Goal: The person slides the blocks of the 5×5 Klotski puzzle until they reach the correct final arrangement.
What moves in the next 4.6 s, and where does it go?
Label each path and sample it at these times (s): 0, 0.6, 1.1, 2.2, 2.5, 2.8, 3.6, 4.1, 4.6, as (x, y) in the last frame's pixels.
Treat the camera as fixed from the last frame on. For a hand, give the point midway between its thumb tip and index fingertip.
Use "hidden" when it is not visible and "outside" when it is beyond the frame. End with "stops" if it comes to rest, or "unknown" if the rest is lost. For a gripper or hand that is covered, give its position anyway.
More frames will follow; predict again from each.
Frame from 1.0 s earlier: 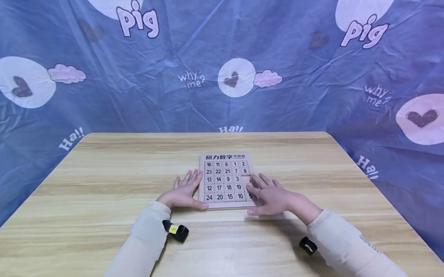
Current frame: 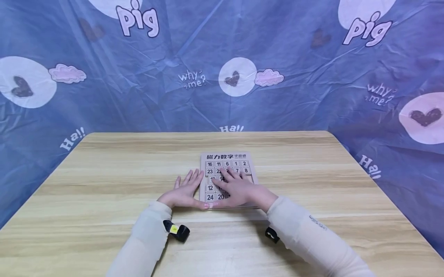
number 5 tile: (252, 196) (252, 196) (252, 196) (252, 196) (252, 196) (251, 196) (241, 196) stops
number 10 tile: (241, 196) (241, 196) (241, 196) (241, 196) (241, 196) (240, 196) (231, 196) stops
number 13 tile: (212, 179) (219, 180) stops
number 14 tile: (222, 179) (225, 179) (231, 179) stops
number 15 tile: (231, 197) (231, 197) (231, 197) (231, 197) (231, 197) (230, 196) (221, 197) stops
number 20 tile: (221, 197) (221, 197) (221, 197) (221, 197) (221, 197) (220, 197) (210, 197) stops
number 24 tile: (210, 197) (210, 197) (210, 197) (210, 188) stops
right hand: (215, 193) (223, 195) (218, 214) (237, 203) (256, 205) (260, 209) unknown

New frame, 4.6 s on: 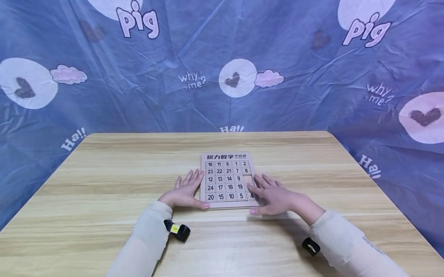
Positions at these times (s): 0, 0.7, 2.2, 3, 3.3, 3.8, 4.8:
number 4 tile: (252, 196) hidden hidden hidden hidden (253, 197) (242, 197)
number 12 tile: (210, 179) (213, 181) (221, 180) stops
right hand: (253, 200) (218, 194) (220, 217) (220, 205) (237, 203) (261, 209) (250, 208)

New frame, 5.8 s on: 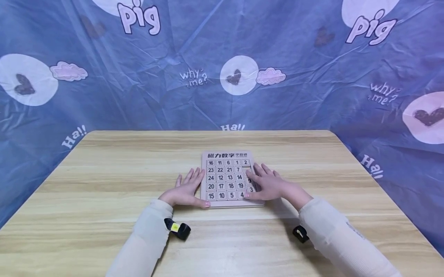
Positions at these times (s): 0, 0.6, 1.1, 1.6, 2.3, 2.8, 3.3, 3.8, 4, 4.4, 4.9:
number 3 tile: (251, 189) (252, 195) (252, 195) (252, 195) hidden hidden hidden hidden (253, 196) (249, 196) (243, 195)
number 4 tile: (242, 195) (242, 195) (242, 195) (242, 195) (242, 195) (242, 195) (242, 195) (242, 195) (242, 195) (239, 196) (233, 196)
number 5 tile: (232, 195) (232, 195) (232, 195) (232, 195) (232, 195) (232, 195) (232, 195) (232, 195) (232, 195) (229, 196) (222, 196)
number 10 tile: (222, 195) (222, 195) (222, 195) (222, 195) (222, 195) (222, 195) (222, 195) (222, 195) (222, 195) (219, 197) (212, 196)
number 15 tile: (212, 196) (212, 196) (212, 196) (212, 196) (212, 196) (212, 190) (212, 188) stops
number 22 tile: (220, 170) (220, 170) (220, 170) (225, 170) (228, 170) (232, 171) stops
number 23 tile: (211, 170) (211, 170) (211, 171) (216, 170) (221, 170) stops
right hand: (250, 184) (248, 188) (216, 182) (220, 180) (219, 190) unknown

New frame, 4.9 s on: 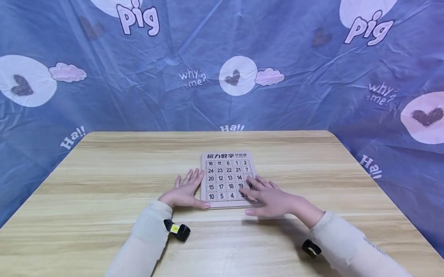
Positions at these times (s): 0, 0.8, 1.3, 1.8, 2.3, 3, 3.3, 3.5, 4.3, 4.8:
number 9 tile: (250, 186) (251, 189) (252, 195) (253, 195) (253, 195) (253, 195) hidden hidden hidden hidden
number 23 tile: (220, 170) (220, 170) (220, 170) hidden hidden (229, 170) stops
number 24 tile: (211, 171) (211, 171) (211, 171) (211, 171) (215, 171) (220, 171) stops
right hand: (247, 200) (250, 182) (251, 188) (220, 181) unknown

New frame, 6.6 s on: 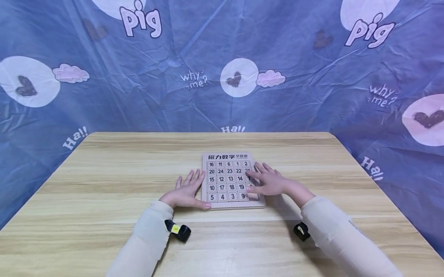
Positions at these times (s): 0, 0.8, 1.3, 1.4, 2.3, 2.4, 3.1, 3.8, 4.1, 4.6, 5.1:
number 3 tile: (233, 196) (233, 196) (233, 196) (233, 196) (233, 196) (233, 196) (233, 196) (233, 196) (233, 196) (233, 196) (222, 197)
number 4 tile: (223, 197) (223, 197) (223, 197) (223, 197) (223, 197) (223, 197) (223, 197) (223, 197) (223, 197) (223, 197) (212, 197)
number 5 tile: (212, 198) (212, 198) (212, 198) (212, 198) (212, 198) (212, 198) hidden hidden (212, 188) stops
number 8 tile: hidden (253, 197) (253, 197) (253, 197) (253, 197) (253, 197) (253, 197) (254, 197) (254, 197) (254, 197) (243, 197)
number 9 tile: (243, 196) (243, 196) (243, 196) (243, 196) (243, 196) (243, 196) (243, 196) (243, 196) (243, 196) (243, 196) (233, 197)
number 20 tile: (212, 172) (212, 172) (212, 172) (212, 172) hidden hidden (221, 172) stops
number 24 tile: (221, 172) (221, 172) (221, 172) (221, 172) hidden hidden (230, 171) stops
right hand: (251, 181) (253, 188) (237, 185) (229, 184) unknown

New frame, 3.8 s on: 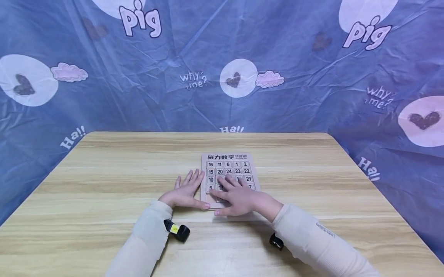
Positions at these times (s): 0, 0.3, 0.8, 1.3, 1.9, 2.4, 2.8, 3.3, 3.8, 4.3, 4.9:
number 3 tile: (232, 197) (232, 197) (232, 197) (222, 197) (222, 197) (222, 197) (222, 197) (222, 197) (222, 197) (222, 197) hidden
number 4 tile: (222, 197) (222, 197) (222, 197) (212, 197) stops
number 7 tile: (250, 188) (250, 188) (250, 188) (250, 188) (250, 188) (251, 192) (252, 196) (253, 197) (253, 197) (253, 197) hidden
number 8 tile: (252, 197) (252, 197) (252, 197) (242, 197) (242, 197) (242, 197) (242, 197) (242, 197) (242, 197) (242, 197) hidden
number 9 tile: (242, 197) (242, 197) (242, 197) (232, 197) (232, 197) (232, 197) (232, 197) (232, 197) (232, 197) (232, 197) hidden
number 15 tile: (211, 174) (211, 172) (211, 172) (211, 172) (211, 172) (211, 172) (211, 172) (211, 172) (212, 172) (220, 172) (220, 172)
number 20 tile: (220, 172) (220, 172) (220, 172) (220, 172) (220, 172) (220, 172) (220, 172) (220, 172) (222, 171) (229, 171) (229, 171)

